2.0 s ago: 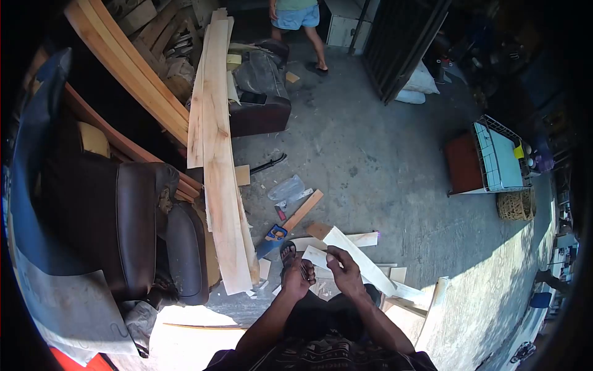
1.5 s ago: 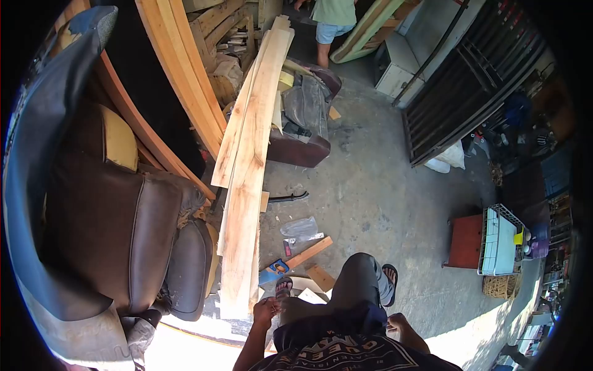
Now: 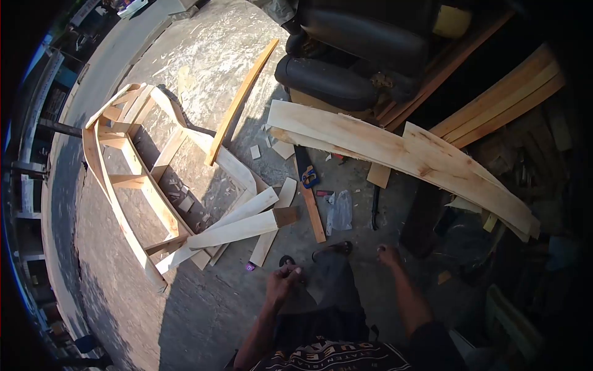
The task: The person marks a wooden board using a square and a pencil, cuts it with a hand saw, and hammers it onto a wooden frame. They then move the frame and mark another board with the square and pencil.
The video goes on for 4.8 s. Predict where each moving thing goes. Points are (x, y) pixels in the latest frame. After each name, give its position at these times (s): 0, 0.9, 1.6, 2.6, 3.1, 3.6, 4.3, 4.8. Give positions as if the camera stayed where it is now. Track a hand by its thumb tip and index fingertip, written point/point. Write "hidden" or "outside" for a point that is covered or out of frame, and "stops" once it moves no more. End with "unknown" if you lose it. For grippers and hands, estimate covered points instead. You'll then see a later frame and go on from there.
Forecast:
claw hammer with orange handle: (341, 159) (329, 148) (330, 203) (280, 217) (285, 214) (285, 215) (281, 216) (280, 217)
left hand: (300, 266)/(301, 267) (260, 220)/(258, 216) (265, 215)/(264, 212) (268, 216)/(267, 210) (270, 216)/(268, 207) (266, 213)/(266, 207) (259, 217)/(259, 213) (257, 218)/(257, 212)
right hand: (377, 246)/(376, 246) (337, 148)/(338, 151) (329, 210)/(330, 197) (286, 224)/(279, 217) (278, 230)/(281, 210) (279, 228)/(282, 213) (276, 231)/(279, 221) (274, 230)/(278, 222)

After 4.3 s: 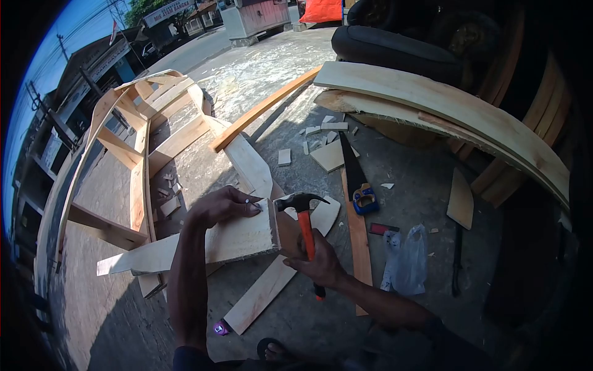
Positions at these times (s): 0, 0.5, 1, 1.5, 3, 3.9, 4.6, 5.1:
claw hammer with orange handle: (307, 234) (302, 237) (300, 238) (308, 231) (244, 196) (248, 205) (253, 217) (248, 224)
L-shaped two-board wooden piece: (232, 238) (228, 240) (226, 241) (229, 240) (217, 242) (214, 241) stops
steel nail: (249, 202) (246, 202) (242, 206) (246, 204) (255, 207) (266, 214) stops
left hand: (257, 210)/(259, 206) (252, 211)/(257, 204) (248, 212)/(254, 210) (249, 210)/(254, 208) (246, 208)/(252, 205) stops
right hand: (287, 262)/(301, 240) (283, 260)/(297, 242) (281, 263)/(294, 245) (289, 248)/(303, 238) (264, 210)/(257, 181) (275, 209)/(259, 183) (278, 225)/(271, 208) (272, 237)/(268, 210)

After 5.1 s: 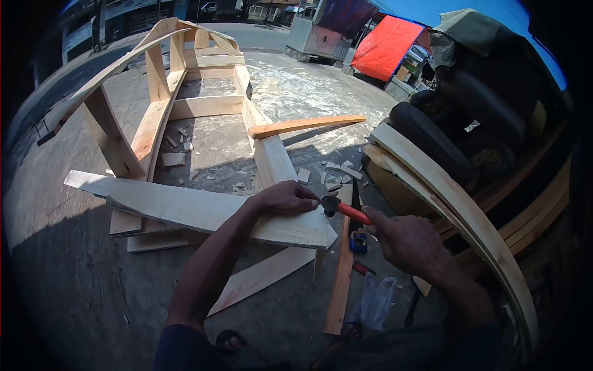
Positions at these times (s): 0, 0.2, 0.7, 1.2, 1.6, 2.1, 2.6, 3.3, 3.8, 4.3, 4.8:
claw hammer with orange handle: (353, 213) (390, 181) (368, 214) (364, 212) (375, 212) (381, 217) (373, 219) (365, 221) (372, 209) (357, 230) (402, 218)
steel nail: hidden hidden hidden (298, 189) (325, 219) (329, 226) (328, 224) (327, 222) (326, 230) stops
left hand: (313, 200)/(315, 196) (302, 188)/(310, 180) (288, 171)/(295, 162) (295, 167)/(298, 161) (322, 199)/(319, 191) (324, 216)/(324, 213) (327, 221)/(325, 207) (320, 215)/(320, 206) (281, 197)/(286, 190) stops
right hand: (376, 228)/(373, 210) (399, 213)/(398, 188) (380, 237)/(378, 225) (377, 231)/(374, 223) (389, 234)/(389, 227) (394, 237)/(392, 232) (386, 239)/(386, 229) (379, 247)/(381, 229) (393, 238)/(398, 220) (382, 244)/(386, 231) (376, 245)/(381, 236)

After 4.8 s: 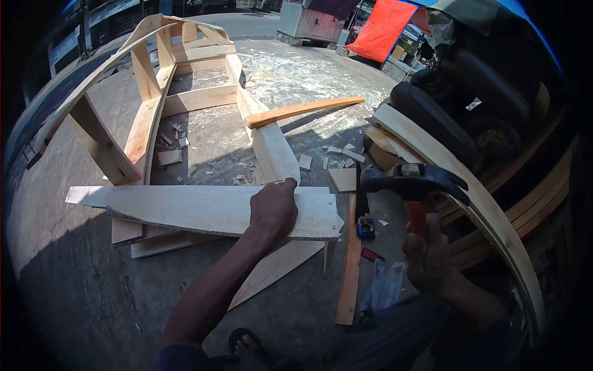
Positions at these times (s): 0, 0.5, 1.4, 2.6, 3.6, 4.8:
claw hammer with orange handle: (416, 211) (391, 226) hidden hidden (343, 279) hidden
L-shaped two-board wooden piece: (236, 210) (235, 208) (249, 179) (274, 145) (235, 190) (181, 230)
long pale wooden plank: (88, 196) (88, 196) (88, 196) (88, 196) (172, 258) (161, 309)
left hand: (286, 195)/(289, 186) (317, 201)/(304, 188) (305, 187)/(308, 170) (303, 199)/(300, 205) (194, 279)/(186, 239) (58, 215)/(62, 217)
right hand: (389, 242)/(394, 231) (399, 241)/(400, 240) (342, 288)/(355, 226) (326, 263)/(339, 203) (324, 245)/(305, 206) (235, 220)/(218, 204)

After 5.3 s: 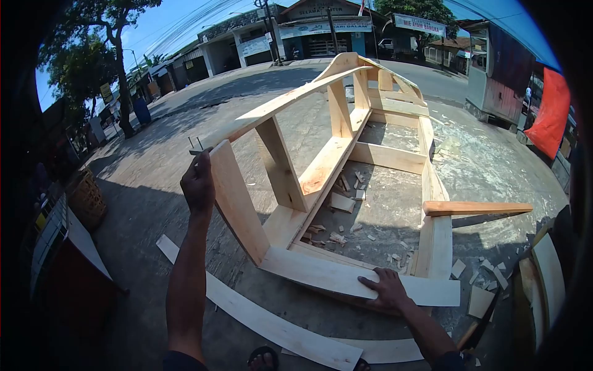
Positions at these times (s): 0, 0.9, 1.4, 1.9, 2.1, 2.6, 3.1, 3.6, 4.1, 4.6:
L-shaped two-board wooden piece: (320, 275) (305, 266) (302, 267) (298, 267) (298, 266) (275, 263) (299, 267) (298, 266) (307, 302) (304, 304)
left hand: (202, 151)/(207, 148) (197, 154)/(199, 154) (204, 155)/(201, 153) (207, 156)/(201, 153) (207, 156)/(202, 153) (206, 157)/(203, 159) (211, 156)/(211, 158) (211, 157)/(210, 158) (203, 195)/(206, 199) (200, 209)/(198, 209)
right hand: (364, 299)/(361, 277) (348, 300)/(348, 275) stops

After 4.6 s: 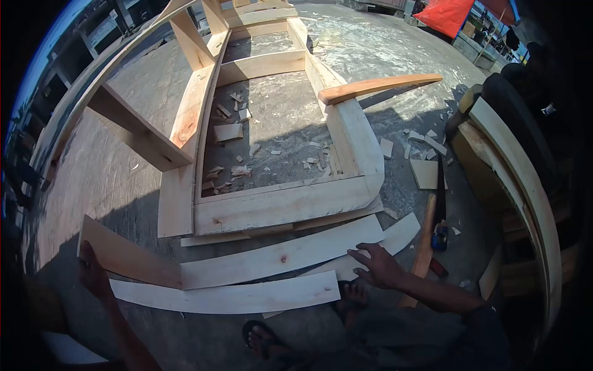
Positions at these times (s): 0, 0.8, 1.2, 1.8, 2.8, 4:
L-shaped two-board wooden piece: (246, 264) (260, 259) (227, 266) stops
try square with red handle: (438, 269) (438, 269) (452, 264) (272, 168) (182, 213) (185, 210)
left hand: (87, 240)/(89, 240) (122, 230)/(113, 222) (157, 230)/(156, 226) (289, 237)/(269, 202) (196, 226)/(177, 211) (204, 234)/(184, 208)
right hand: (359, 272)/(353, 250) (427, 278)/(437, 275) (441, 276)/(444, 273) (273, 157)/(291, 161) (195, 212)/(202, 213) (195, 214)/(203, 215)

